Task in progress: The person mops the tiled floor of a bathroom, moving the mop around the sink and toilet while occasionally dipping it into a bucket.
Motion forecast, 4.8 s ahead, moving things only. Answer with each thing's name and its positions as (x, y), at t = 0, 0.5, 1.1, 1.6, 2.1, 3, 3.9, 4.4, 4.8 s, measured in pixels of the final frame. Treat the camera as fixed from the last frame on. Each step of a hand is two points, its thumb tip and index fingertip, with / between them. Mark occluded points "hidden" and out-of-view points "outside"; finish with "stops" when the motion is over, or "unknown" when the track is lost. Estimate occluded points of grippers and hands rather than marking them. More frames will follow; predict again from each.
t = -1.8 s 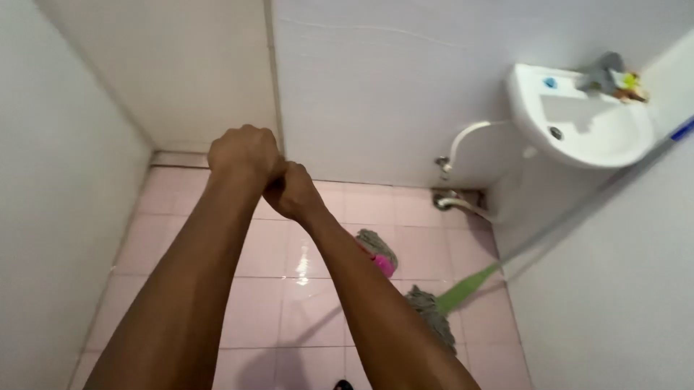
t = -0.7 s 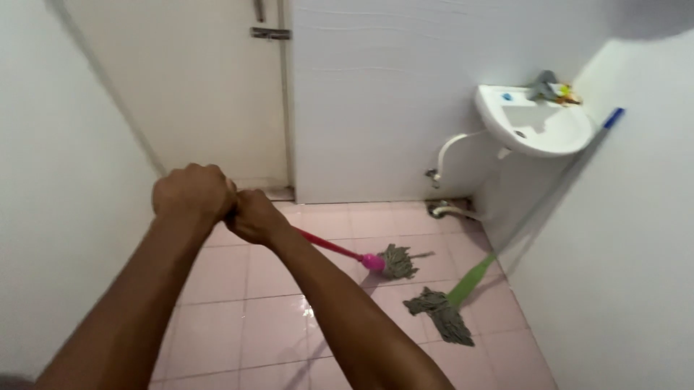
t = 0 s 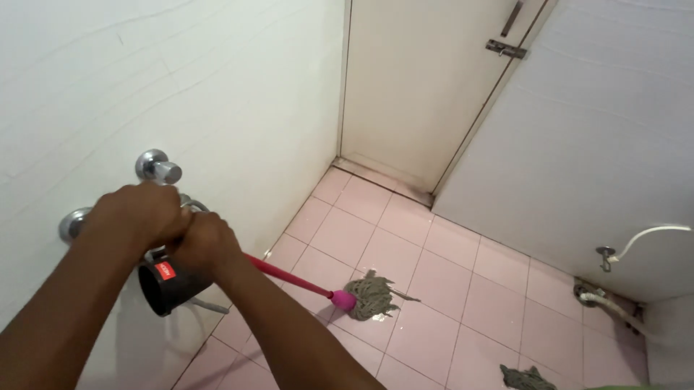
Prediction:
red-handled string mop with pink socket: (304, 284) (416, 301) (595, 328) (583, 307) (440, 301) (436, 308) outside outside outside
left hand: (182, 186)/(164, 197) (314, 219)/(297, 218) (531, 277)/(515, 283) (482, 186)/(461, 194) (272, 149)/(258, 150) (343, 235)/(328, 234) (661, 349)/(643, 349) outside outside
right hand: (173, 238)/(181, 234) (304, 237)/(305, 239) (502, 297)/(503, 290) (461, 201)/(458, 201) (258, 167)/(267, 175) (332, 256)/(337, 252) (606, 358)/(606, 347) (667, 361)/(673, 349) outside

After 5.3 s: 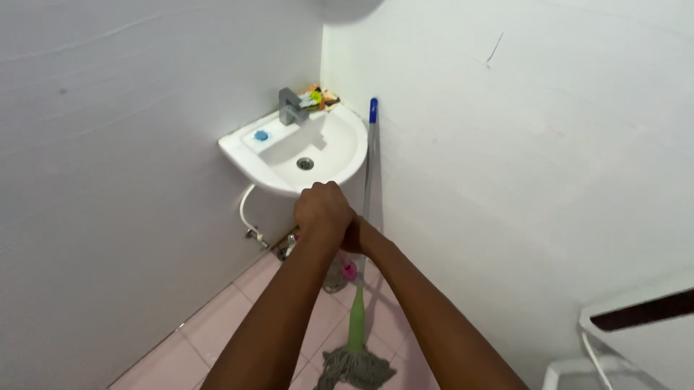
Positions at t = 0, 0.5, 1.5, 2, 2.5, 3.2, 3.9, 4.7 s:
red-handled string mop with pink socket: (348, 268) (356, 220) (358, 186) (364, 146) (396, 173) (413, 192) (435, 190) (477, 205)
grey-handled string mop with green socket and blue tip: (367, 206) (367, 206) (367, 206) (380, 218) (482, 268) (660, 325) (667, 380) (651, 363)
left hand: (339, 204)/(332, 208) (361, 134)/(355, 142) (402, 78)/(389, 87) (402, 83)/(391, 91) (446, 107)/(432, 115) (458, 124)/(449, 133) (483, 123)/(476, 128) (587, 180)/(559, 189)
right hand: (326, 233)/(326, 224) (341, 180)/(336, 176) (365, 159)/(367, 154) (384, 163)/(384, 172) (537, 211)/(528, 226) outside outside outside

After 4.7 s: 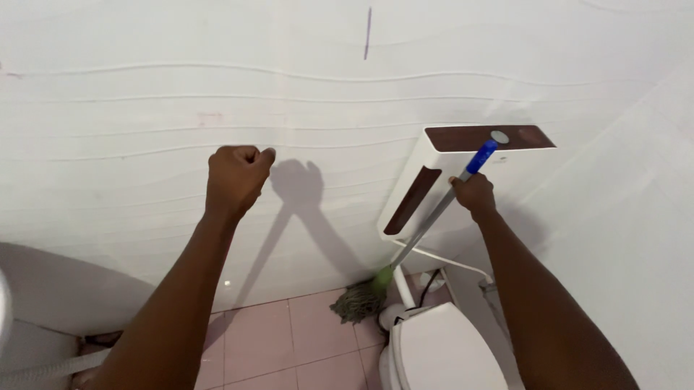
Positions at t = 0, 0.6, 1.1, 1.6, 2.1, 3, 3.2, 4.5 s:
red-handled string mop with pink socket: (179, 275) (227, 263) (234, 264) (246, 276) (224, 325) outside outside outside
grey-handled string mop with green socket and blue tip: (426, 225) (469, 217) (462, 240) (480, 249) (465, 252) stops
left hand: (271, 154)/(254, 182) (260, 110)/(248, 145) (252, 140)/(243, 170) (268, 149)/(258, 179) (249, 184)/(247, 217) outside outside outside
right hand: (449, 179)/(462, 189) (525, 137)/(535, 156) (520, 178)/(544, 182) (558, 190)/(584, 193) (460, 185)/(461, 185) outside outside outside

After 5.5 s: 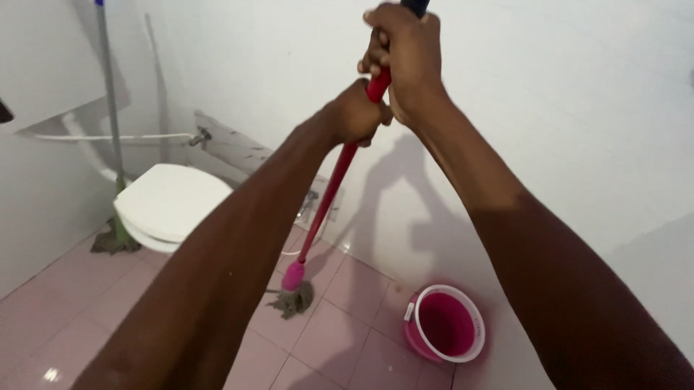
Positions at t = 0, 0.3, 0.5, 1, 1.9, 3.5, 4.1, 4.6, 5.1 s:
red-handled string mop with pink socket: (325, 206) (313, 146) (292, 133) (250, 209) (265, 268) (77, 378) (252, 311) (436, 324) (386, 343)
left hand: (390, 117)/(383, 113) (400, 46)/(391, 48) (379, 40)/(369, 45) (287, 189)/(292, 183) (288, 271)/(292, 257) (187, 265)/(170, 251) (403, 164)/(377, 159) (531, 246)/(505, 245) (490, 352)/(485, 330)
right hand: (369, 16)/(392, 44) outside outside (259, 155)/(268, 170) (274, 233)/(290, 240) (67, 206)/(89, 241) unknown

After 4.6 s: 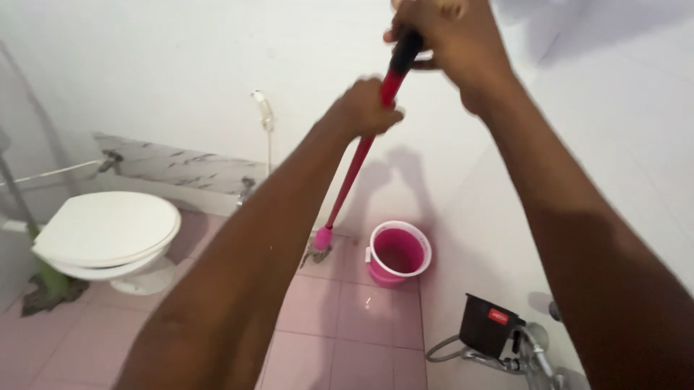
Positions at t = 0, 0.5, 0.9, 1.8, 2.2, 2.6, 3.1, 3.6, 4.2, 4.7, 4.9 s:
red-handled string mop with pink socket: (349, 179) (337, 242) (353, 261) (272, 303) (239, 254) (138, 330) (220, 222) (270, 331) (303, 334) outside outside
left hand: (398, 114)/(384, 122) (415, 224)/(409, 213) (434, 222)/(421, 220) (362, 234)/(348, 234) (257, 261)/(244, 256) (164, 335)/(162, 326) (235, 236)/(218, 235) (387, 210)/(372, 212) (390, 290)/(383, 288) (217, 377)/(216, 376) outside
right hand: (406, 5)/(403, 17) (408, 207)/(410, 196) (428, 193)/(441, 191) (352, 209)/(364, 207) (226, 242)/(237, 231) (123, 334)/(139, 306) (210, 212)/(243, 200) (377, 179)/(400, 172) (388, 266)/(413, 268) (192, 380)/(223, 367) outside

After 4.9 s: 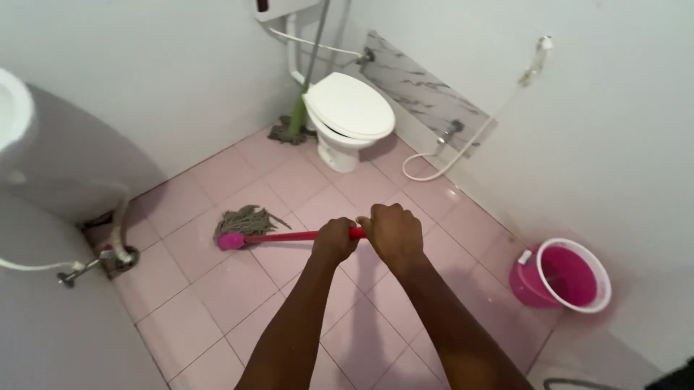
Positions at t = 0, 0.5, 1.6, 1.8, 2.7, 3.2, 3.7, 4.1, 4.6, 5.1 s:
red-handled string mop with pink socket: (291, 236) (396, 213) (422, 275) (356, 253) (282, 199) (440, 244) (449, 264) (413, 255) (297, 223) (213, 193)
left hand: (358, 234)/(356, 235) (507, 202)/(501, 197) (530, 287)/(522, 280) (449, 257)/(443, 256) (367, 178)/(365, 178) (553, 254)/(542, 246) (555, 286)/(545, 280) (510, 263)/(501, 265) (379, 221)/(377, 226) (295, 178)/(290, 181)
right hand: (361, 219)/(379, 224) (538, 177)/(571, 191) (561, 270)/(583, 290) (457, 242)/(482, 258) (363, 166)/(389, 165) (578, 234)/(610, 247) (595, 275)/(614, 281) (534, 250)/(567, 263) (379, 204)/(403, 208) (279, 159)/(302, 160)

